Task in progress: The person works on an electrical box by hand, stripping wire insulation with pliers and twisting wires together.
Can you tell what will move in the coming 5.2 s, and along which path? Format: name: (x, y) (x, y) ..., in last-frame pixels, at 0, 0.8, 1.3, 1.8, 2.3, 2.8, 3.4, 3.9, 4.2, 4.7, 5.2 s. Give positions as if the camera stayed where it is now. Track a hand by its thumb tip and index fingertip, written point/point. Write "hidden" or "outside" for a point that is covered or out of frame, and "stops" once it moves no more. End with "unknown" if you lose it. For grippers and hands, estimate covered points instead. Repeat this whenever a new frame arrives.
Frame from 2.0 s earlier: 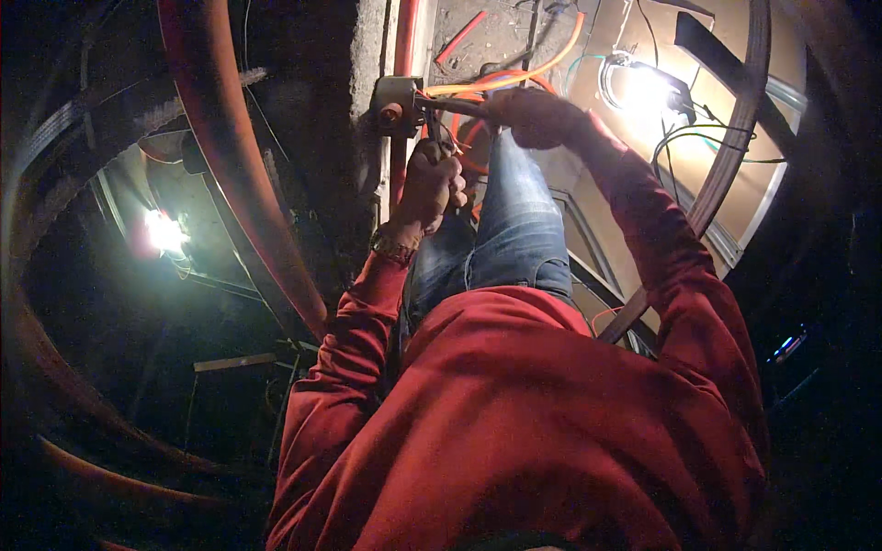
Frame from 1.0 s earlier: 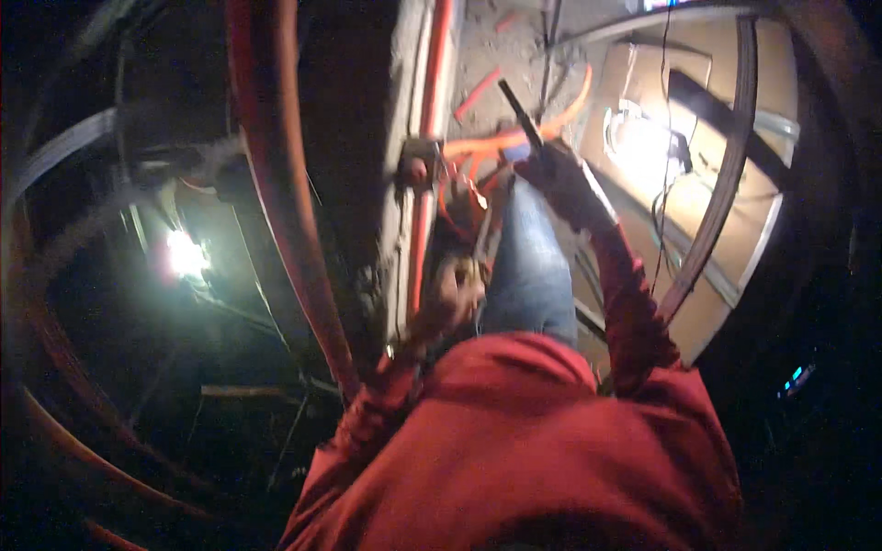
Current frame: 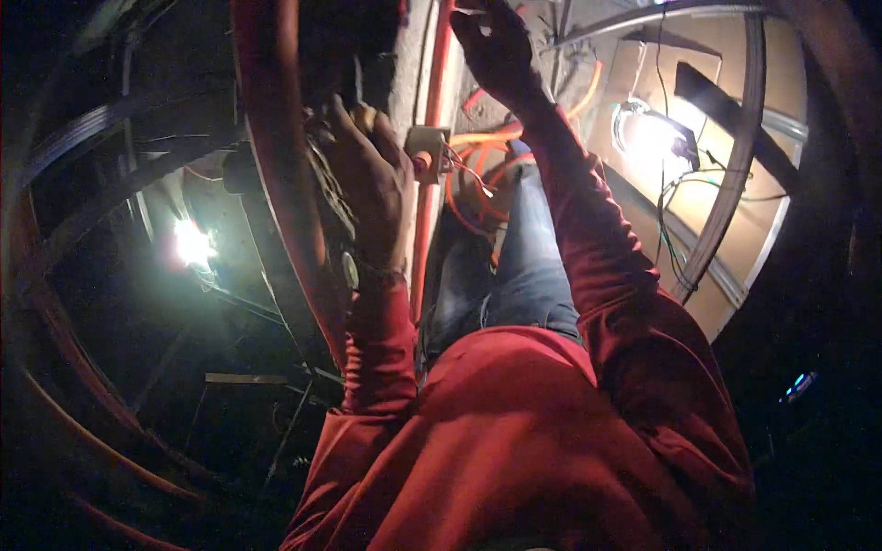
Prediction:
yellow-handled pliers: (360, 113) (355, 132) (355, 132) (355, 132) (355, 132) (355, 132) (355, 132) hidden hidden hidden hidden
left hand: (380, 121)/(341, 96) (488, 216)/(477, 189) (477, 200)/(467, 172) (479, 187)/(461, 166) (471, 189)/(466, 172) (477, 187)/(471, 169) (473, 185)/(470, 171) (477, 183)/(478, 172) (457, 187)/(460, 172) (466, 178)/(465, 161) (467, 174)/(470, 161)
right hand: (454, 16)/outside (459, 157)/(464, 156) (487, 186)/(489, 180) (482, 187)/(477, 173) (491, 179)/(480, 168) (489, 192)/(477, 173) (483, 179)/(474, 166) (467, 160)/(466, 153) (471, 162)/(470, 158) (489, 167)/(484, 162) (480, 167)/(469, 155)

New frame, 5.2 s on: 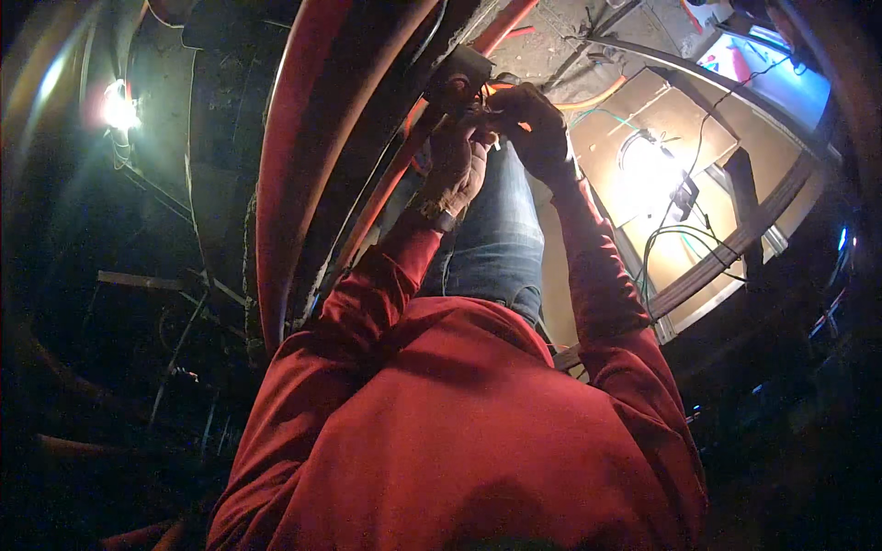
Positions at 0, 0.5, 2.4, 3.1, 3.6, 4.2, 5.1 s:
left hand: (472, 117)/(481, 105) (478, 118)/(485, 106) (487, 127)/(486, 121) (490, 122)/(488, 138) (486, 120)/(484, 126) (481, 124)/(486, 116) (477, 116)/(475, 119)
right hand: (496, 118)/(491, 100) (496, 104)/(489, 91) (491, 106)/(483, 86) (489, 116)/(484, 108) (489, 105)/(481, 87) (487, 112)/(482, 100) (483, 105)/(490, 102)

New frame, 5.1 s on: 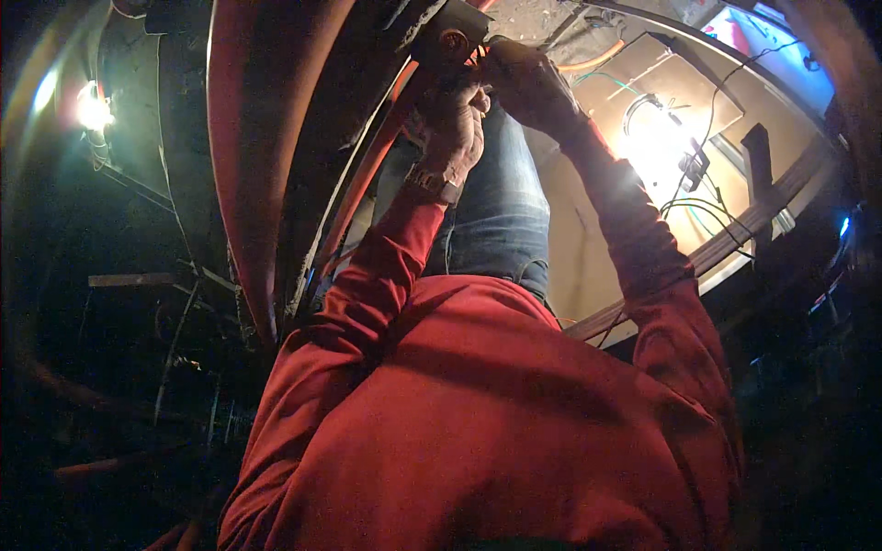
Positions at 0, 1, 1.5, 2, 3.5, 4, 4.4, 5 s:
left hand: (476, 78)/(474, 81) (482, 88)/(483, 83) (481, 89)/(488, 82) (483, 93)/(485, 78) (487, 104)/(491, 92) (485, 96)/(493, 90) (483, 99)/(482, 93) (473, 78)/(477, 82)
right hand: (482, 66)/(490, 63) (490, 78)/(483, 63) (483, 73)/(483, 64) (479, 67)/(486, 65) (498, 61)/(478, 58) (500, 90)/(491, 60) (493, 82)/(484, 63) (497, 85)/(496, 80)

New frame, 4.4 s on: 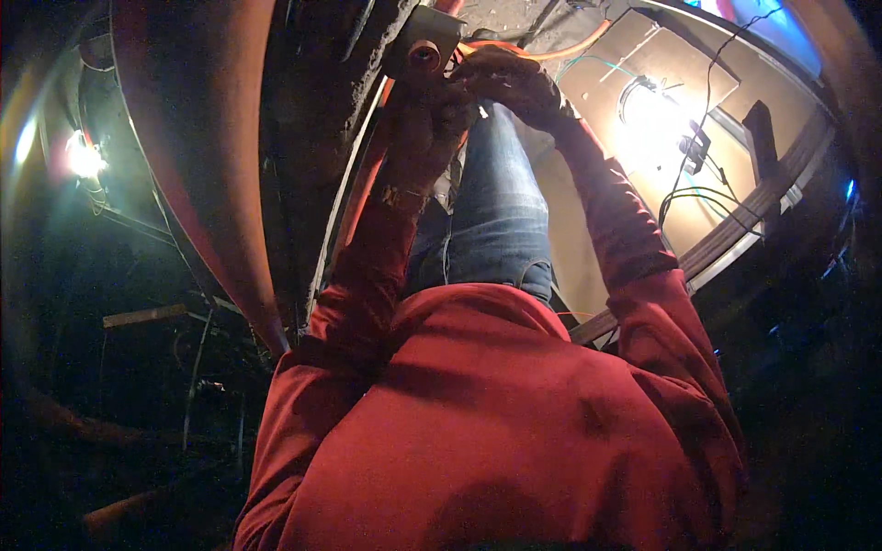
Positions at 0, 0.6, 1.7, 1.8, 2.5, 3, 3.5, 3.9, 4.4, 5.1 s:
dark-handled metal pliers: hidden hidden hidden hidden (514, 99) (512, 116) (508, 116) (510, 117) (526, 112) (528, 109)
bunch of thin red and black wires: (456, 69) (470, 71) (456, 70) (455, 72) (456, 70) (457, 69) (457, 68) (463, 66) (472, 74) (474, 73)
left hand: (464, 104)/(463, 98) (450, 85)/(455, 88) (451, 93)/(446, 83) (452, 90)/(447, 82) (449, 94)/(459, 86) (449, 90)/(448, 87) (456, 92)/(451, 94) (468, 101)/(473, 99) (463, 86)/(471, 101) (469, 90)/(476, 96)
right hand: (473, 85)/(461, 66) (477, 88)/(475, 83) unknown

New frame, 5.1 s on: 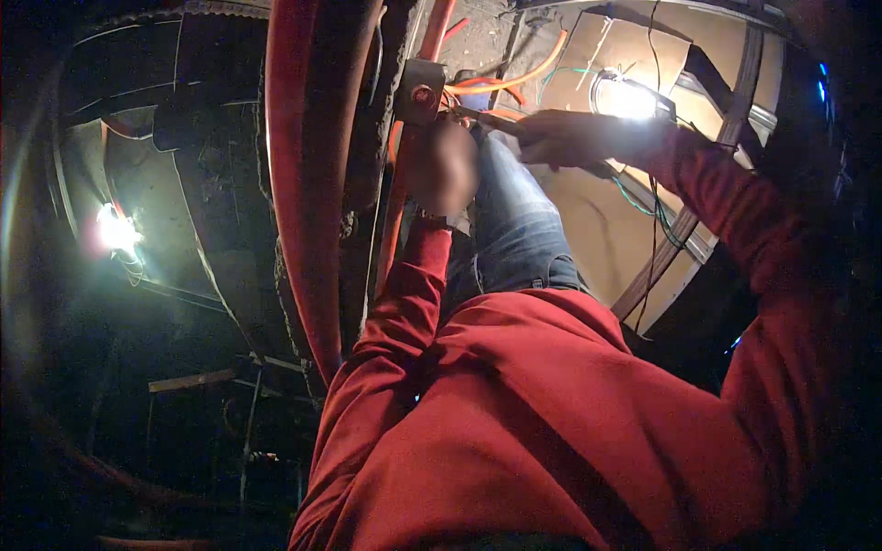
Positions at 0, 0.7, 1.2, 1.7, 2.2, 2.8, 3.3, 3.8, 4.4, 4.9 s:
dark-handled metal pliers: (507, 125) (490, 141) (486, 134) (488, 135) (499, 125) (525, 114) (517, 100) (485, 139) (479, 135) (493, 128)
left hand: (457, 123)/(464, 128) (441, 121)/(443, 121) (443, 125)/(448, 123) (452, 120)/(459, 124) (450, 115)/(454, 123) (448, 118)/(457, 127) (456, 120)/(458, 120) (438, 124)/(442, 123) (433, 126)/(442, 124) (457, 121)/(461, 126)
right hand: (526, 162)/(532, 156) (514, 170)/(478, 143) (490, 157)/(479, 149) (493, 162)/(504, 158) (507, 152)/(520, 145) (489, 134)/(515, 126) (558, 117)/(541, 120) (494, 168)/(475, 151) (482, 164)/(478, 158) (495, 147)/(501, 151)

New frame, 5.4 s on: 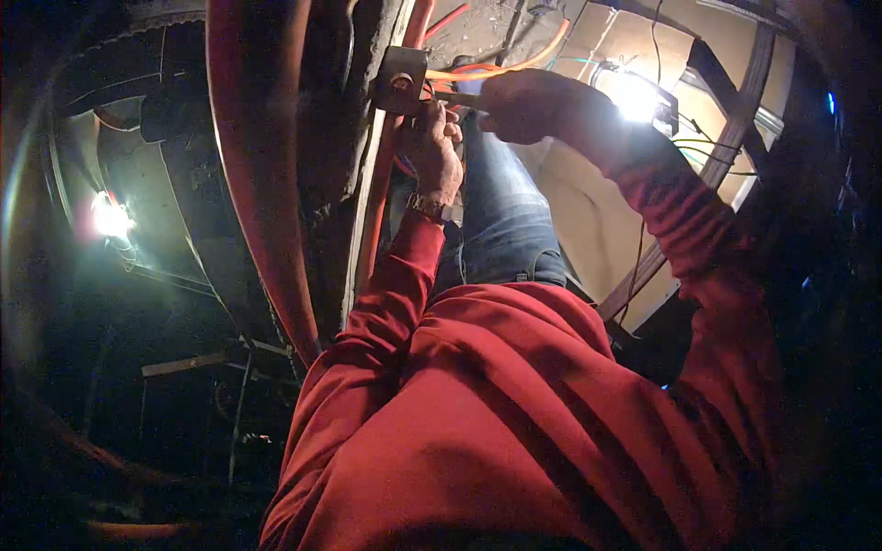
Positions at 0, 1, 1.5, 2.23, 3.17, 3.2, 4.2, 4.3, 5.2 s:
dark-handled metal pliers: (477, 102) (479, 121) (491, 116) hidden hidden hidden hidden hidden hidden
left hand: (436, 102)/(441, 109) (441, 115)/(443, 122) (433, 112)/(441, 116) (442, 117)/(438, 108) (495, 195)/(499, 184) (496, 209)/(500, 196) (297, 260)/(269, 239) (303, 255)/(274, 234) (320, 252)/(281, 239)
right hand: (492, 131)/(510, 122) (490, 148)/(490, 146) (506, 144)/(478, 103) outside (500, 48)/(490, 34) (508, 53)/(496, 40) (546, 55)/(544, 42) (551, 39)/(552, 25) outside

